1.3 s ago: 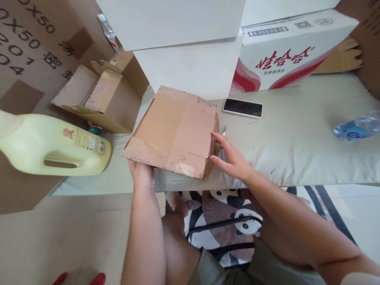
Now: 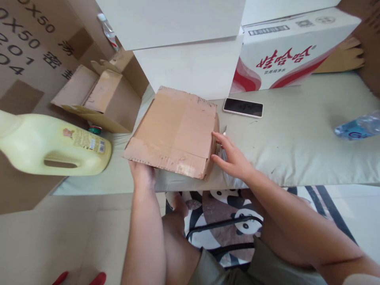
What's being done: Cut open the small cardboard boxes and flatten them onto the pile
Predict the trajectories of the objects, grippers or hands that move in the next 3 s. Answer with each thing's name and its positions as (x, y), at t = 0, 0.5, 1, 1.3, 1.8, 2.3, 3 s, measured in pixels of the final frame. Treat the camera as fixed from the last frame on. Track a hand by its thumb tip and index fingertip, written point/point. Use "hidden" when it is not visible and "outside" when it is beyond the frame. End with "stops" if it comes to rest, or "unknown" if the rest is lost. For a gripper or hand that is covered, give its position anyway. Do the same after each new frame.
right hand: (213, 156)/(210, 133) (213, 156)/(210, 133) (213, 156)/(210, 132) (213, 156)/(210, 133) (213, 155)/(210, 134) (213, 157)/(210, 136) (207, 167)/(197, 150)

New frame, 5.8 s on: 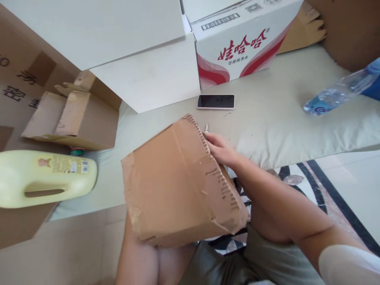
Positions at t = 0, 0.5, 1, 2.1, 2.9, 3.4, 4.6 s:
small brown cardboard box: (178, 182) (158, 154) (161, 148) (293, 56) stops
small brown cardboard box: (74, 120) (74, 120) (74, 120) (74, 120) (74, 120) (110, 145) (165, 155)
right hand: (193, 143)/(195, 149) (208, 125)/(201, 134) (193, 147)/(196, 146) (366, 48)/(370, 43) (80, 152)/(69, 133) (97, 173)/(101, 165) (191, 150)/(190, 135)

